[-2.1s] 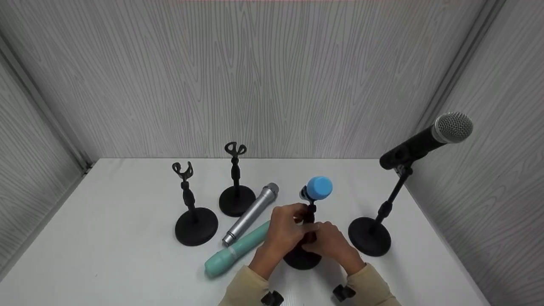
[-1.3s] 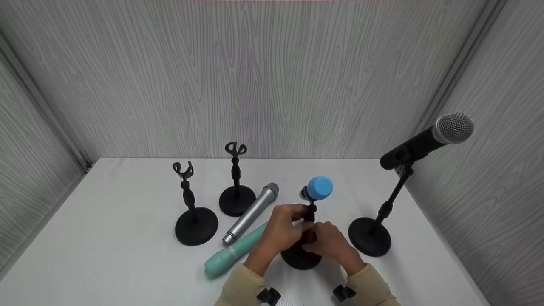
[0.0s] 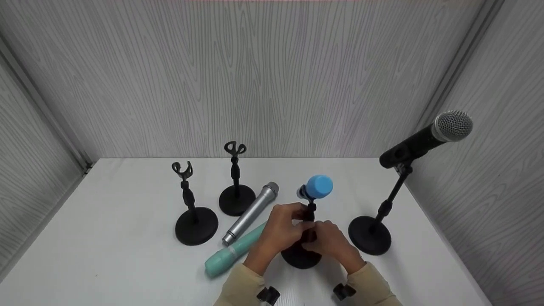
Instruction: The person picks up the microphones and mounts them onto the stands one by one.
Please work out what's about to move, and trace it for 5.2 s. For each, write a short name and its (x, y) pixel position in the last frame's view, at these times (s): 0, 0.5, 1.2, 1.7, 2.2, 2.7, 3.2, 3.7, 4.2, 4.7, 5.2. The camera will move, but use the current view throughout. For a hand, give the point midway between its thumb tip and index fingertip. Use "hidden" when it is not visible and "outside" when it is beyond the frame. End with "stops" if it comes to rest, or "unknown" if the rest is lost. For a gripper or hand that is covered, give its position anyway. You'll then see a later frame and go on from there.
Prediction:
blue microphone: (316, 188) (315, 188) (315, 187) (315, 188) (315, 188) (314, 187) (316, 187) (319, 178) (322, 166) (323, 159) (323, 159)
left hand: (310, 214) (310, 212) (310, 213) (313, 213) (311, 213) (309, 208) (311, 207) (313, 199) (316, 190) (317, 185) (318, 184)

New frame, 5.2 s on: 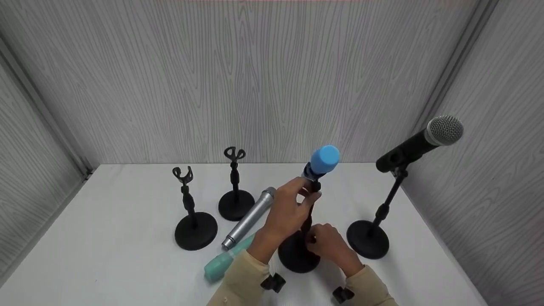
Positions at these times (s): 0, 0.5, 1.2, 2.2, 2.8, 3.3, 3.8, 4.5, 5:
right hand: (306, 241) (304, 238) (300, 215) stops

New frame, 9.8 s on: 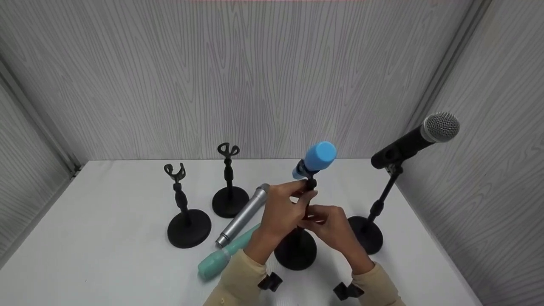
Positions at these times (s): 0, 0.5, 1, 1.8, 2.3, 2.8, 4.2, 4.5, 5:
black microphone stand with round base: (301, 228) (301, 225) (302, 224) (302, 224) (304, 222) (314, 208) (328, 187) stops
blue microphone: (315, 159) (316, 160) (315, 159) (315, 160) (318, 158) (328, 147) (342, 130) stops
left hand: (312, 188) (299, 208) (288, 238) (283, 241) (284, 244) (294, 231) (308, 211) (308, 212) (290, 219)
right hand: (294, 213) (302, 228) (299, 237) (305, 238) (307, 237) (315, 226) (327, 207) (328, 212) (312, 220)

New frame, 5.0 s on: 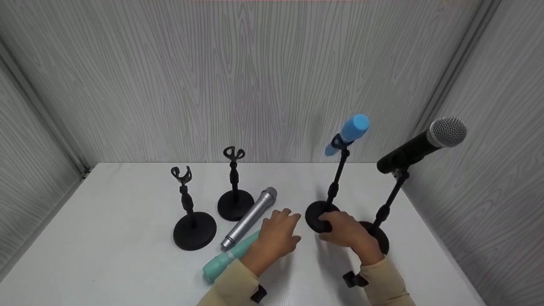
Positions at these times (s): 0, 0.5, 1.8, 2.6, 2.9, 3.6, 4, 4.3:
mint green microphone: (237, 251) (237, 251) (237, 251) (240, 251) (240, 252) (246, 256) (250, 255) (251, 250)
left hand: (295, 223) (267, 232) (204, 213) (180, 213) (183, 212) (189, 217) (189, 218) (190, 222)
right hand: (317, 224) (303, 233) (271, 237) (241, 242) (239, 246) (241, 253) (246, 250) (248, 246)

